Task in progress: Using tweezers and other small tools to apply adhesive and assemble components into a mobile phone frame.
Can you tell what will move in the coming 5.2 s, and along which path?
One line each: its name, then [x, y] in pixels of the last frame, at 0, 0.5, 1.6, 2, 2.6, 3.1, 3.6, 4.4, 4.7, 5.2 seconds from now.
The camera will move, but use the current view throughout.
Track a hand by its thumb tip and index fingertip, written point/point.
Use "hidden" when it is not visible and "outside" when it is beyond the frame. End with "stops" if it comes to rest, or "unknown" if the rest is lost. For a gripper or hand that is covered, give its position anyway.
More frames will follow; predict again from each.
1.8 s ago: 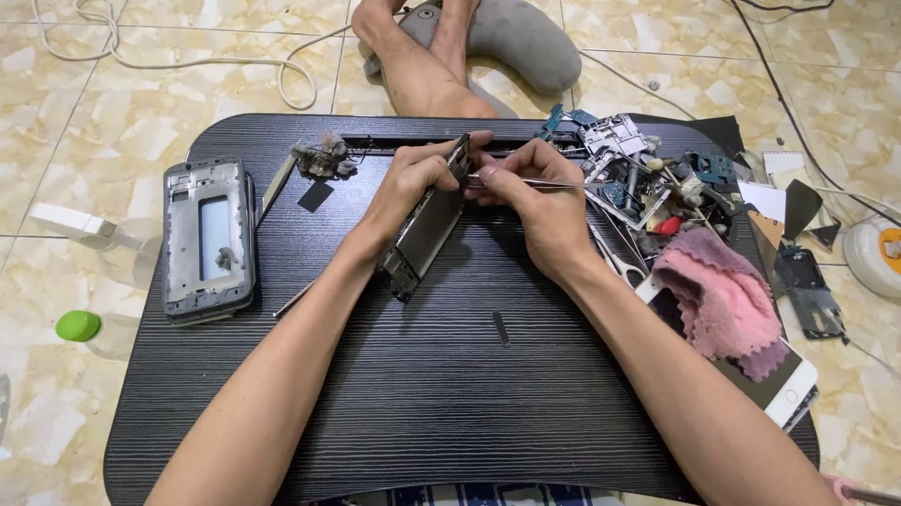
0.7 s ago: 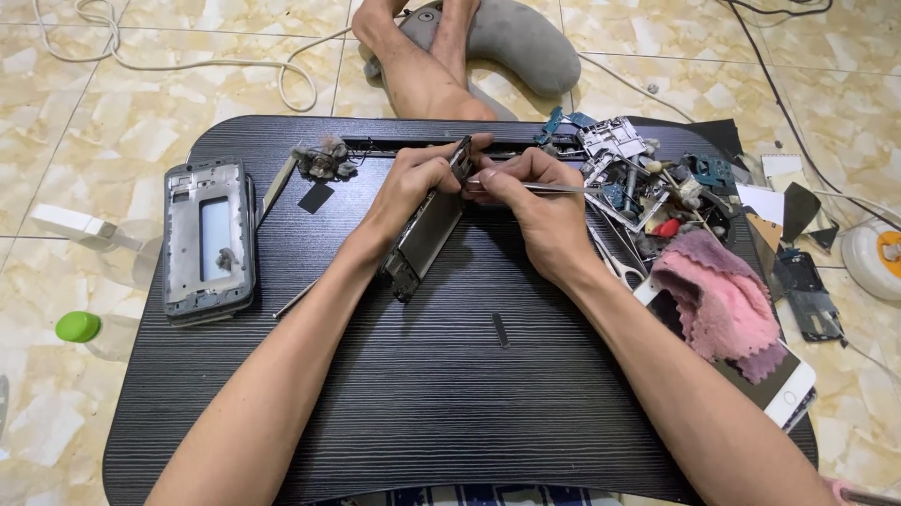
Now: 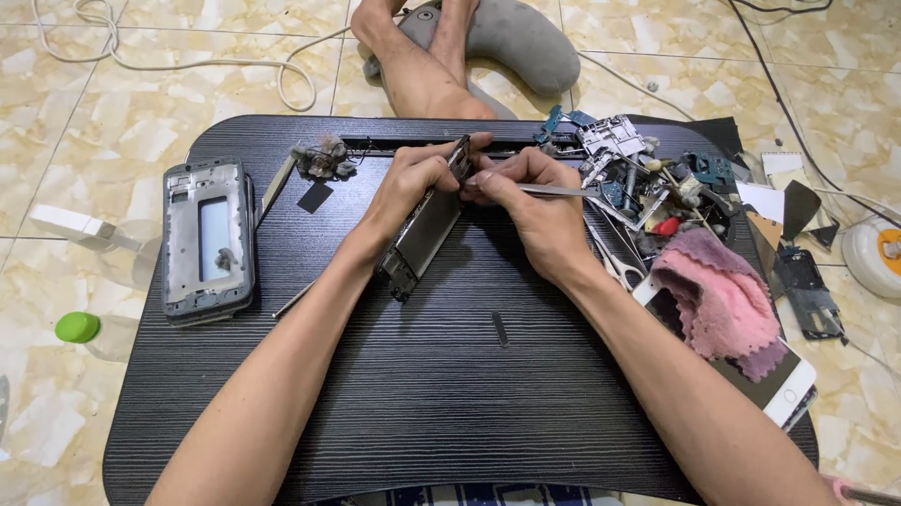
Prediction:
left hand: [456, 179]/[498, 152] [457, 180]/[499, 153] [456, 183]/[499, 143] [454, 190]/[500, 148] [444, 190]/[493, 164] [442, 193]/[491, 161] [447, 193]/[496, 163] [449, 194]/[495, 170] [445, 190]/[491, 160] [446, 191]/[494, 155]

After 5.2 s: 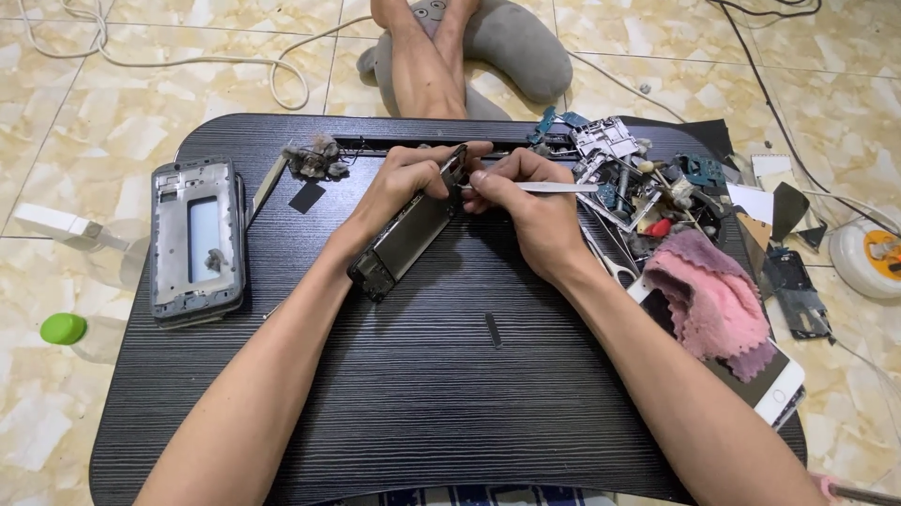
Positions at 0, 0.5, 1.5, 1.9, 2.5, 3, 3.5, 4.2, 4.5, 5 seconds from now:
black phone screen frame with metal backing: [408, 229] [410, 229] [410, 232] [405, 222] [382, 250] [425, 177] [414, 116] [424, 128] stops
metal tweezers: [531, 187] [531, 192] [530, 190] [530, 183] [501, 211] [551, 177] [554, 182] [535, 175] [539, 174] [531, 176]
left hand: [444, 191]/[492, 156] [444, 187]/[489, 150] [444, 192]/[486, 154] [431, 170]/[480, 146] [439, 151]/[479, 143] [430, 141]/[463, 139] [448, 160]/[445, 157] [446, 168]/[444, 188] stops
right hand: [475, 177]/[485, 189] [471, 183]/[480, 193] [474, 182]/[482, 191] [482, 171]/[491, 166] [445, 217]/[449, 180] [502, 165]/[522, 157] [506, 164]/[524, 152] [490, 172]/[502, 163] [493, 167]/[502, 159] [487, 171]/[496, 166]

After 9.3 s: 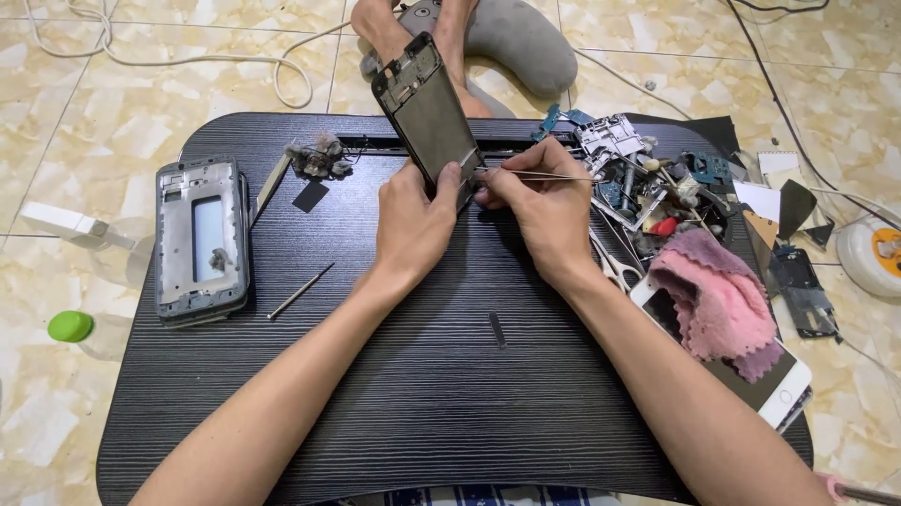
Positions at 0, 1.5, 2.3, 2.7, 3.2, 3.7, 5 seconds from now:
black phone screen frame with metal backing: [429, 122] [423, 136] [424, 136] [423, 138] [418, 140] stops
left hand: [447, 166]/[451, 190] [446, 174]/[452, 215] [448, 174]/[454, 215] [450, 176]/[456, 217] [446, 178]/[451, 215] [448, 178]/[454, 212] [446, 179]/[447, 208]

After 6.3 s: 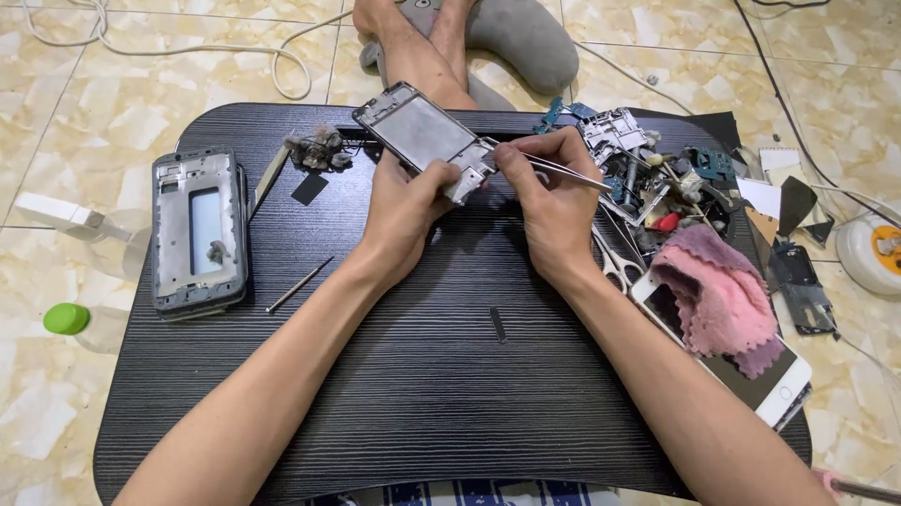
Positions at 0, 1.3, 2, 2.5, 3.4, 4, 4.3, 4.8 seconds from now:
black phone screen frame with metal backing: [425, 139] [410, 111] [414, 112] [411, 113] [416, 120] [433, 130] [435, 138] [420, 134]
metal tweezers: [549, 164] [516, 183] [509, 207] [492, 217] [496, 208] [515, 192] [508, 196] [505, 209]
left hand: [465, 169]/[436, 146] [438, 141]/[433, 128] [429, 139]/[434, 124] [422, 136]/[433, 128] [422, 134]/[433, 122] [388, 114]/[456, 110] [385, 111]/[465, 122] [342, 105]/[457, 99]
right hand: [498, 147]/[518, 149] [466, 179]/[480, 172] [464, 197]/[475, 195] [451, 208]/[459, 205] [452, 202]/[464, 194] [468, 191]/[478, 177] [465, 196]/[471, 181] [455, 211]/[459, 196]

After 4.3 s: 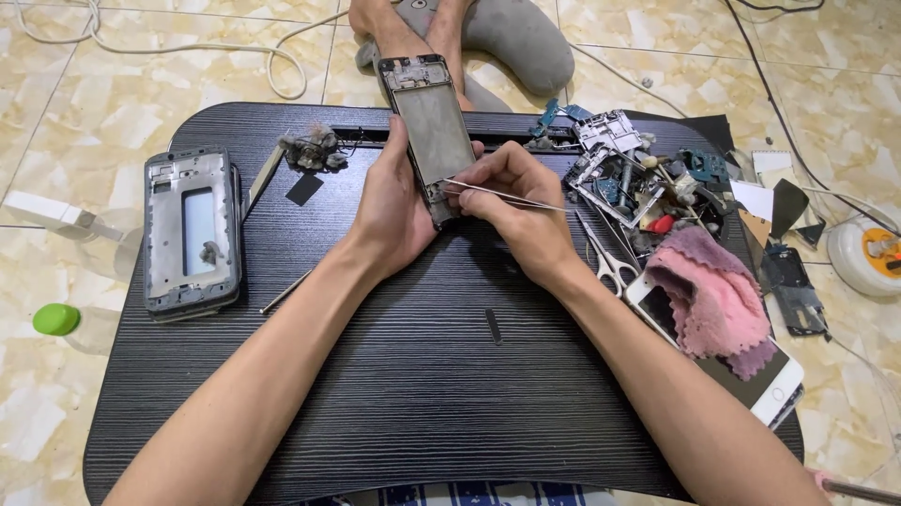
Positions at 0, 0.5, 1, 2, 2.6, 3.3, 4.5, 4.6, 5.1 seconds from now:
black phone screen frame with metal backing: [432, 136] [417, 132] [411, 126] [387, 133] stops
metal tweezers: [505, 195] [502, 209] [497, 205] [491, 216] [490, 214] [493, 217] [492, 204] stops
left hand: [382, 109]/[462, 121] [338, 102]/[454, 98] [361, 92]/[453, 98] [327, 126]/[419, 101] [315, 129]/[410, 103] [318, 129]/[411, 103] [328, 128]/[416, 107] [324, 129]/[414, 103] [352, 136]/[418, 98]
right hand: [461, 195]/[468, 181] [452, 210]/[455, 195] [456, 205]/[457, 193] [452, 203]/[456, 200] [449, 199]/[460, 199] [452, 197]/[461, 196] [443, 206]/[452, 195] [441, 203]/[449, 194] [443, 198]/[453, 188]

